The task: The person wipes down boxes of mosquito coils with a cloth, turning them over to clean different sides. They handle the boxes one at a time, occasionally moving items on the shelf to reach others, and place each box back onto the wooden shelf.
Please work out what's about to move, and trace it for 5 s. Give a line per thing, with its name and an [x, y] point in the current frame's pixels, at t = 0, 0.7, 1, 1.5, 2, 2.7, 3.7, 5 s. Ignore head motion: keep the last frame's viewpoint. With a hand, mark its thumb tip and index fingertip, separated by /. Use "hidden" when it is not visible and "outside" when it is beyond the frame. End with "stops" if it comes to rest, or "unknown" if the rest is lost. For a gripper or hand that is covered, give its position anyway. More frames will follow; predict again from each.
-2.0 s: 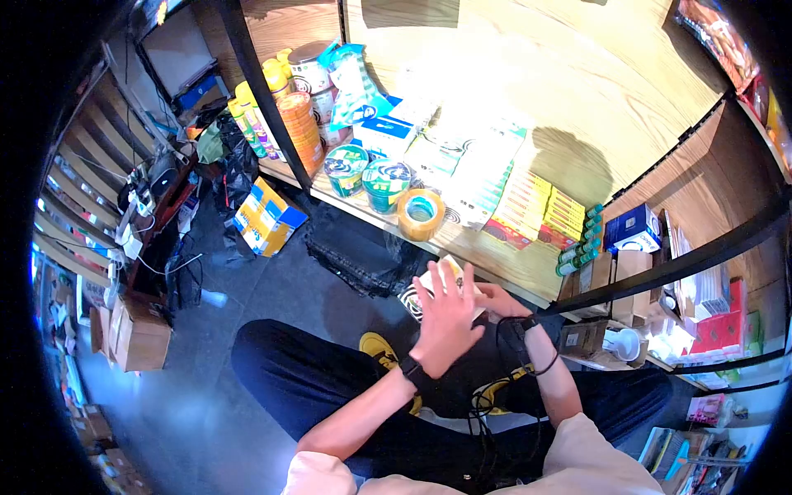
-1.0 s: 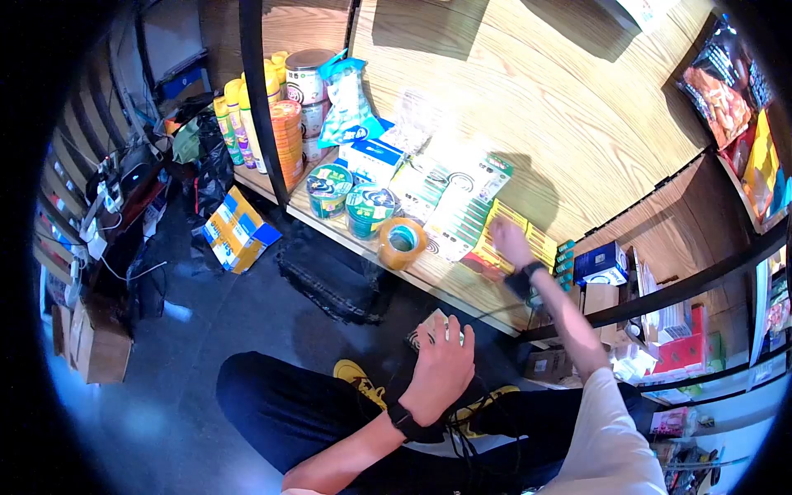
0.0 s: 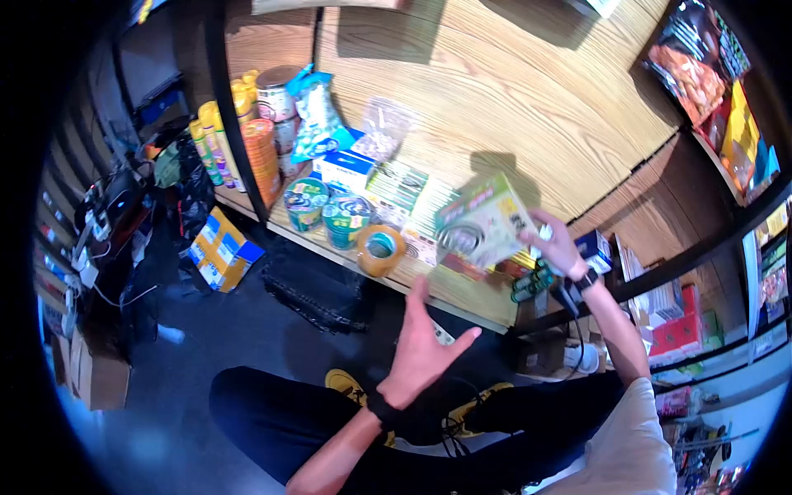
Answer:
cream and green mosquito coil box: [483, 224] [493, 343] [501, 353] [485, 347] [490, 350] [469, 343] [460, 334] [503, 335]
crumpled white cloth: hidden [548, 332] [542, 319] [515, 335] [526, 330] [544, 334] [520, 348] [499, 358]
left hand: [471, 328]/[426, 277] [492, 358]/[490, 328] [505, 363]/[506, 329] [493, 356]/[490, 326] [489, 366]/[495, 332] [462, 329]/[448, 314] [454, 320]/[462, 320] [502, 352]/[475, 319]
right hand: [519, 233]/[523, 214] [561, 334]/[546, 315] [550, 329]/[554, 311] [527, 345]/[523, 319] [530, 335]/[531, 320] [538, 336]/[539, 318] [518, 353]/[528, 337] [496, 373]/[506, 346]

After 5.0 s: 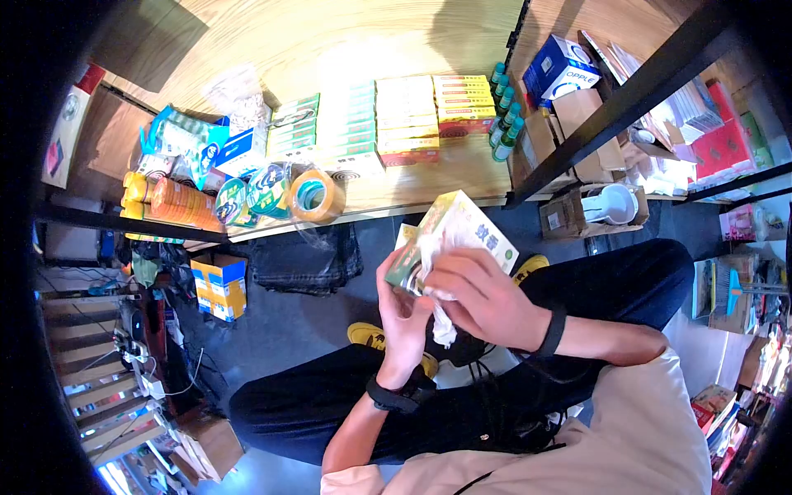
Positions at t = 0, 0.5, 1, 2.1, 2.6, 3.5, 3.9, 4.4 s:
cream and green mosquito coil box: [453, 243] [447, 240] [440, 262] [441, 265] [451, 264] [410, 238] [433, 252] [404, 230]
crumpled white cloth: [436, 295] [483, 228] [529, 188] [497, 229] [467, 230] [475, 228] [466, 249] [511, 180]
left hand: [434, 286]/[398, 245] [399, 270]/[384, 242] [387, 261]/[415, 245] [407, 266]/[420, 253] [429, 282]/[416, 254] [388, 262]/[397, 244] [400, 267]/[424, 252] [404, 274]/[370, 237]
right hand: [447, 310]/[431, 279] [467, 262]/[476, 199] [538, 185]/[500, 156] [502, 229]/[482, 207] [478, 248]/[460, 231] [484, 234]/[473, 217] [476, 261]/[462, 245] [517, 179]/[513, 161]

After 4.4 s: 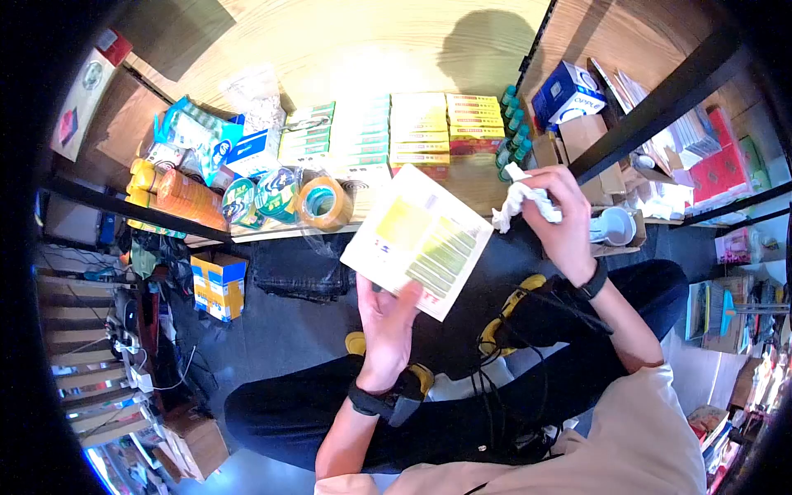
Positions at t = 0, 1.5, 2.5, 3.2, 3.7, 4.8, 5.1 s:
cream and green mosquito coil box: [417, 240] [432, 280] [402, 264] stops
cream and green mosquito coil box: [364, 177] [364, 177] [364, 177] [364, 177] [372, 180] [399, 212] [450, 279]
crumpled white cloth: [522, 198] [493, 295] hidden hidden hidden [481, 230] [516, 258]
left hand: [417, 281]/[384, 244] [435, 304]/[437, 288] [448, 338]/[447, 333] [432, 334]/[429, 327] [426, 330]/[424, 325] [378, 280]/[368, 251] [441, 302]/[433, 285]
right hand: [527, 197]/[525, 180] [461, 268]/[449, 277] [422, 227]/[429, 222] [373, 187]/[360, 158] [378, 171]/[377, 156] [436, 198]/[436, 201] [485, 241]/[487, 237]

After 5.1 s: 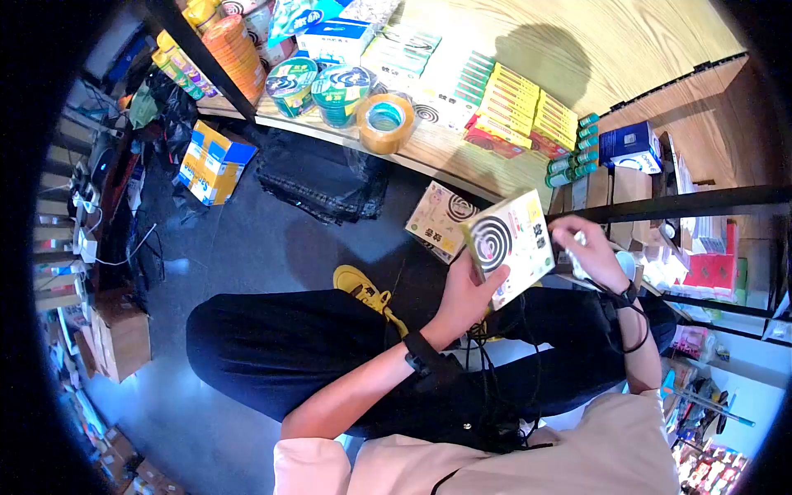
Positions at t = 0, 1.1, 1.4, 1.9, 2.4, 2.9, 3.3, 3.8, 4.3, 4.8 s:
cream and green mosquito coil box: [509, 247] [538, 236] [513, 207] [553, 233] [536, 204] [542, 206] [561, 238] [560, 227] [535, 264] [547, 266]
crumpled white cloth: [577, 254] [578, 231] [547, 238] [588, 207] [580, 232] [561, 232] [575, 217] [588, 214] [544, 263] [497, 302]
left hand: [507, 264]/[500, 246] [515, 267]/[511, 245] [494, 235]/[489, 211] [509, 249]/[511, 228] [504, 232]/[500, 207] [515, 254]/[502, 208] [522, 289]/[525, 238] [514, 277]/[516, 225] [509, 243]/[483, 205] [503, 229]/[514, 225]
right hand: [560, 228]/[555, 225] [584, 215]/[569, 217] [556, 227]/[538, 230] [581, 211]/[568, 210] [583, 226]/[577, 251] [560, 243]/[568, 212] [575, 226]/[581, 208] [586, 213]/[588, 202] [541, 267]/[541, 247] [505, 323]/[505, 312]

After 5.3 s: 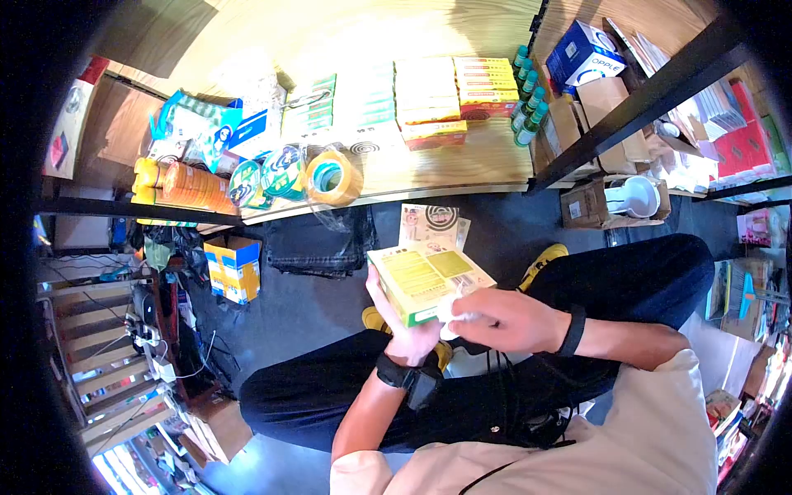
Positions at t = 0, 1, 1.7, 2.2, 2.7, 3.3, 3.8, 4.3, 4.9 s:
cream and green mosquito coil box: [431, 281] [435, 254] [441, 169] stops
cream and green mosquito coil box: [375, 141] [375, 141] [375, 141] [375, 141] [375, 141] [364, 136] [418, 236] [453, 240] [448, 236]
crumpled white cloth: [449, 316] [516, 279] [477, 196] hidden hidden hidden [487, 204] [494, 238] [470, 255]
left hand: [369, 261]/[421, 239] [361, 256]/[395, 230] [411, 267]/[417, 257] [414, 271]/[421, 263] [400, 276]/[413, 267] [383, 265]/[394, 258] [387, 270]/[383, 246] [436, 275]/[433, 246] [429, 269]/[424, 238]
right hand: [472, 338]/[459, 324] [499, 229]/[475, 251] [460, 166]/[450, 172] [469, 178]/[482, 178] [378, 137]/[365, 117] [359, 129]/[369, 116] [446, 206]/[457, 198] [495, 236]/[484, 191] [492, 260]/[469, 209]

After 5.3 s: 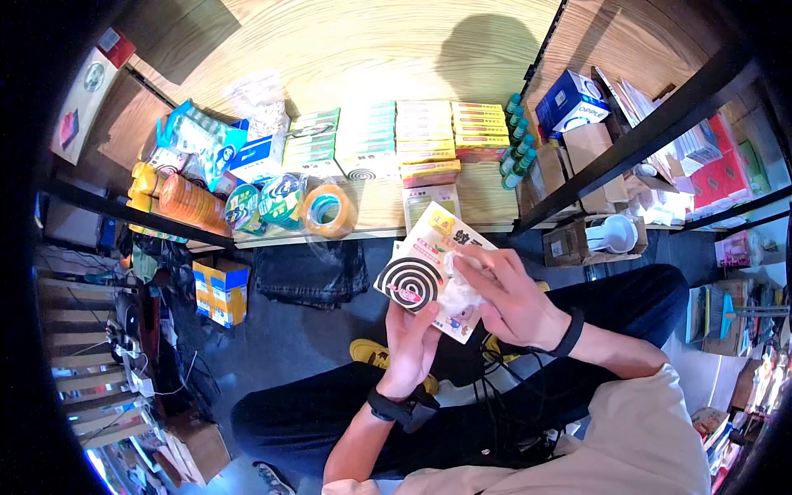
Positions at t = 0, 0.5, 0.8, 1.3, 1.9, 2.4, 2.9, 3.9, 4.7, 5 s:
cream and green mosquito coil box: [441, 272] [453, 281] [453, 277] [459, 278] [411, 266] [406, 262] [420, 268] [468, 285] [427, 280] [429, 259]
crumpled white cloth: [462, 287] [465, 287] [485, 266] [490, 251] [500, 268] [512, 259] [469, 289] [448, 322] [486, 248] [490, 248]
left hand: [435, 302]/[422, 271] [461, 318]/[443, 281] [463, 317]/[444, 285] [448, 313]/[438, 280] [387, 286]/[387, 265] [382, 281]/[395, 259] [404, 288]/[415, 271] [452, 313]/[438, 285] [390, 282]/[394, 269] [404, 285]/[416, 271]
right hand: [478, 308]/[460, 264] [474, 283]/[463, 263] [493, 257]/[487, 235] [497, 249]/[494, 231] [506, 267]/[490, 245] [507, 253]/[500, 229] [482, 288]/[482, 276] [447, 316]/[441, 304] [493, 240]/[492, 229] [499, 234]/[500, 217]

